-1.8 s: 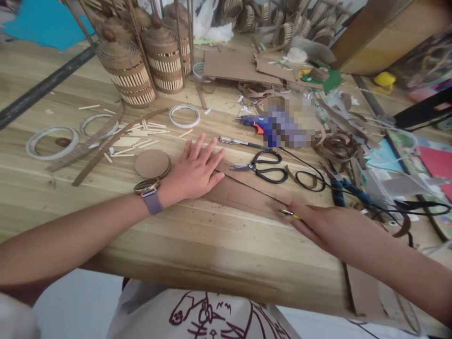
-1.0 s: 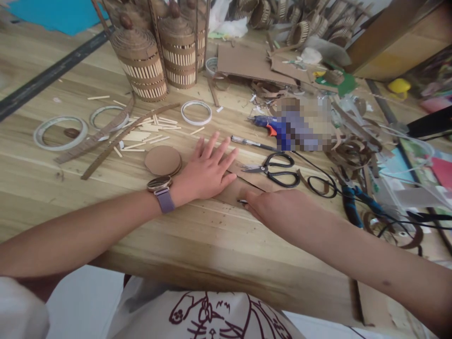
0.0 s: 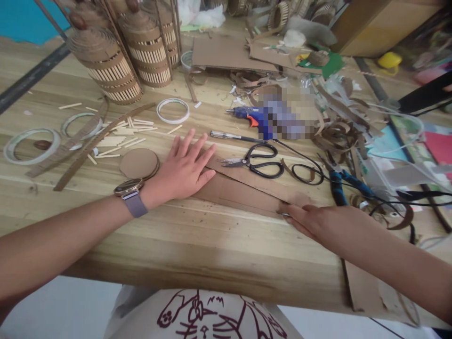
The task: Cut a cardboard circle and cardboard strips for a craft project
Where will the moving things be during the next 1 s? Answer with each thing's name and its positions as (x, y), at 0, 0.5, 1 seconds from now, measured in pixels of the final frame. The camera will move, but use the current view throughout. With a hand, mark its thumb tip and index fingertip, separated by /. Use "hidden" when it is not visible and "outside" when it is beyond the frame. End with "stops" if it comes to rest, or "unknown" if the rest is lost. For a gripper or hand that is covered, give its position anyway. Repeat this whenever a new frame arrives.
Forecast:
black and yellow utility knife: (288, 217) (312, 223) (238, 203)
left hand: (212, 171)/(215, 147) (212, 171)/(214, 147) (205, 161)/(209, 139)
right hand: (301, 215)/(294, 217) (309, 221)/(314, 227) (234, 204)/(241, 203)

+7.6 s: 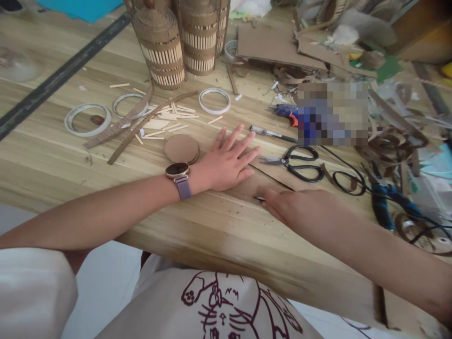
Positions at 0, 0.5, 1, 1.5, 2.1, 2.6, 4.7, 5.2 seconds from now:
black and yellow utility knife: (264, 201) (363, 244) (356, 246) (348, 249) (377, 273) (310, 225) hidden (258, 204)
wide cardboard strip: (251, 186) (261, 193) (266, 200) (258, 185) (267, 218) (231, 204) (213, 191) (212, 193)
cardboard circle: (182, 149) (182, 149) (182, 149) (182, 149) (194, 137) (200, 131) stops
left hand: (249, 171)/(259, 151) (248, 208)/(249, 183) (250, 207)/(240, 204) (259, 222)/(254, 226) (194, 147)/(193, 142) (241, 189)/(243, 160) (246, 181)/(251, 157) (245, 181)/(250, 157)
right hand: (278, 203)/(272, 208) (348, 233)/(331, 229) unknown

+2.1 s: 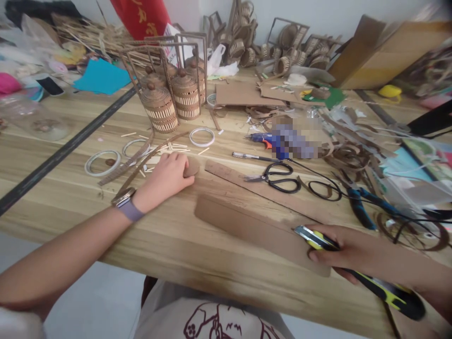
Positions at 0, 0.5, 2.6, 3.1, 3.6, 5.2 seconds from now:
black and yellow utility knife: (357, 271) (291, 233) hidden (249, 220) (258, 223) (300, 241)
wide cardboard strip: (258, 233) (224, 222) (207, 212) stops
left hand: (188, 175)/(187, 171) (230, 206)/(230, 182) (234, 199)/(236, 178) stops
right hand: (303, 257)/(293, 249) (262, 226)/(256, 216) unknown

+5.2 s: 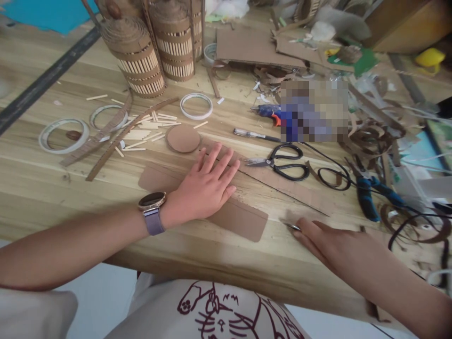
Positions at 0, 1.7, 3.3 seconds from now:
black and yellow utility knife: (299, 230) (300, 222) (315, 231)
left hand: (234, 186)/(238, 162) (225, 177)/(235, 157) (195, 170)/(203, 148)
right hand: (300, 230)/(301, 233) (295, 223)/(296, 224) (323, 235)/(316, 236)

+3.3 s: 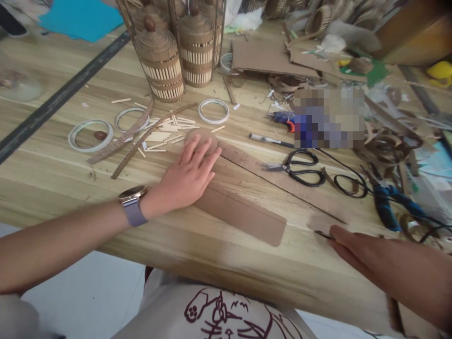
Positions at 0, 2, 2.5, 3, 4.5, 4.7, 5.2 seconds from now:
black and yellow utility knife: (332, 239) (224, 198) (290, 232) (354, 236) (336, 201) stops
wide cardboard strip: (222, 203) (223, 213) (255, 224) (269, 233) (255, 232) (257, 230) (256, 223)
left hand: (213, 173)/(221, 152) (203, 216)/(208, 209) (198, 216)/(206, 212) (214, 216)/(209, 212) (223, 239)/(214, 241) (224, 233)/(214, 238) (223, 224)/(225, 225)
right hand: (341, 244)/(333, 244) (255, 210)/(237, 206) (329, 245)/(291, 231) (352, 239)/(336, 226) (279, 247)/(279, 252) (281, 243)/(281, 253) (279, 234)/(266, 226)

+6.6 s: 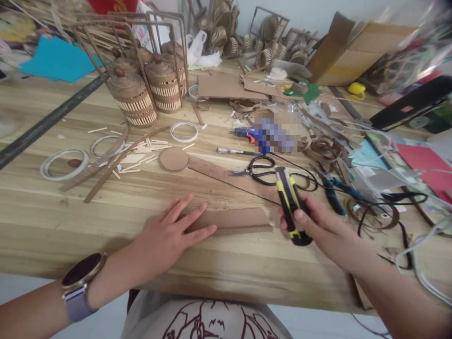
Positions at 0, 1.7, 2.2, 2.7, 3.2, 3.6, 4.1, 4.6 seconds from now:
black and yellow utility knife: (292, 205) (309, 238) (289, 223) (282, 218) (282, 219) (281, 216) (285, 223) (283, 224)
wide cardboard strip: (218, 221) (211, 222) (207, 210) stops
left hand: (178, 233)/(214, 227) (259, 290)/(274, 284) (210, 214)/(233, 216) (212, 222)/(230, 213) (210, 221)/(230, 213) (206, 219)/(230, 217) (197, 214)/(229, 216) (200, 215)/(228, 213)
right hand: (291, 209)/(280, 209) (294, 237)/(296, 217) (291, 231)/(281, 210) (288, 227)/(274, 210) (291, 230)/(276, 213) (290, 225)/(274, 209) (294, 233)/(278, 216) (289, 234)/(276, 215)

